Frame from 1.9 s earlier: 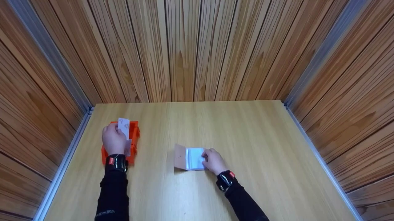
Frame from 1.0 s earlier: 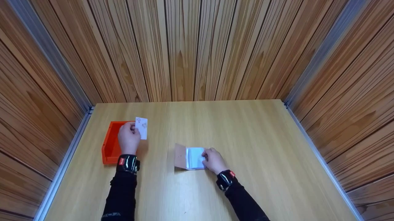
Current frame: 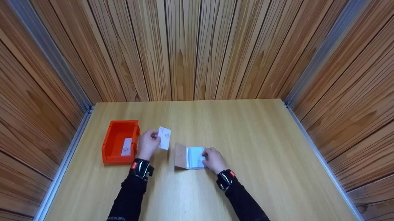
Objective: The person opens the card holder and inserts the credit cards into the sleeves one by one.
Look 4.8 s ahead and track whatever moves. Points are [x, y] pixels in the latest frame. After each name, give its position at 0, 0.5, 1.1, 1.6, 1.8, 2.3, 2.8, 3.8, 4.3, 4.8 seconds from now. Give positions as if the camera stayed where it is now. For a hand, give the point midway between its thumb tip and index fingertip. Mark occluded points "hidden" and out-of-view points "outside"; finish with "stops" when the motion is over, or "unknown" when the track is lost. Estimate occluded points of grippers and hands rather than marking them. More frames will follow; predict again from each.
white patterned credit card: [164, 138] [174, 146] [181, 152] [181, 155] [182, 156] [183, 155] [184, 156] [186, 156] [187, 156] [189, 157]
left hand: [162, 136] [172, 144] [178, 150] [180, 154] [180, 155] [180, 153] [182, 155] [184, 156] [184, 156] [187, 157]

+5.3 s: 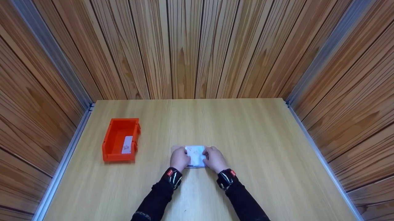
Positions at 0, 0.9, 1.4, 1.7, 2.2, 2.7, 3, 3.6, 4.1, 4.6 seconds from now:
left hand: [190, 157] [195, 158] [196, 158] [195, 158] [188, 151] [180, 151] [177, 151] [177, 152] stops

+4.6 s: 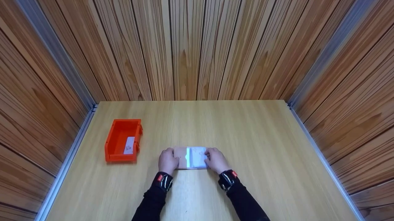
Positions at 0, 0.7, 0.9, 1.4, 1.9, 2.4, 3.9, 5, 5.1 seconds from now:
white patterned credit card: [199, 157] [199, 157] [199, 157] [199, 157] [199, 157] [199, 157] [197, 156] [191, 156] [190, 156]
right hand: [208, 157] [208, 158] [208, 157] [208, 152] [206, 147] [206, 147] [204, 147] [196, 143] [195, 143]

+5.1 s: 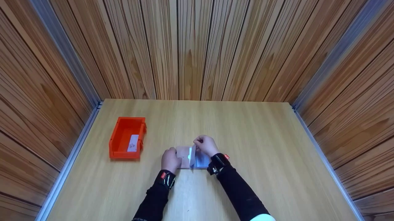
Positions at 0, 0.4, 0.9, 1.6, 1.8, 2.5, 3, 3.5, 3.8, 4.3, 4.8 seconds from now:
white patterned credit card: [193, 156] [191, 156] [189, 156] [184, 156] stops
left hand: [181, 157] [181, 157] [181, 157] [180, 156] [180, 156] [179, 156] [179, 155] [177, 152] [171, 144] [161, 136] [148, 132]
right hand: [198, 143] [194, 143] [191, 144] [192, 149] stops

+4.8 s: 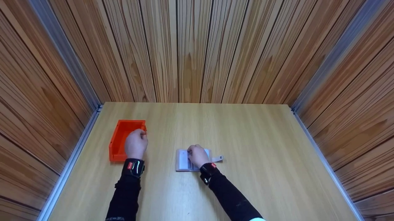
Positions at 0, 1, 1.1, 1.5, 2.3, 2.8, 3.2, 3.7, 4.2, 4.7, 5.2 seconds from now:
left hand: [148, 135] [133, 140] [134, 141] [134, 142] [134, 147] [135, 146] [134, 145] [135, 146] [133, 144] [133, 143] [132, 141]

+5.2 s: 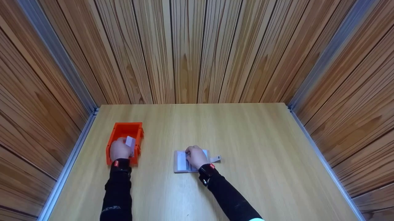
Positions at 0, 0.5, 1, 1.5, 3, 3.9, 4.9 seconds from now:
white patterned credit card: [130, 145] [128, 142] [125, 135] [132, 129] [156, 135] [165, 143] [177, 147]
left hand: [129, 144] [124, 139] [122, 131] [129, 127] [152, 133] [162, 140] [173, 146]
right hand: [190, 155] [190, 155] [190, 155] [190, 155] [190, 155] [190, 154] [193, 144]

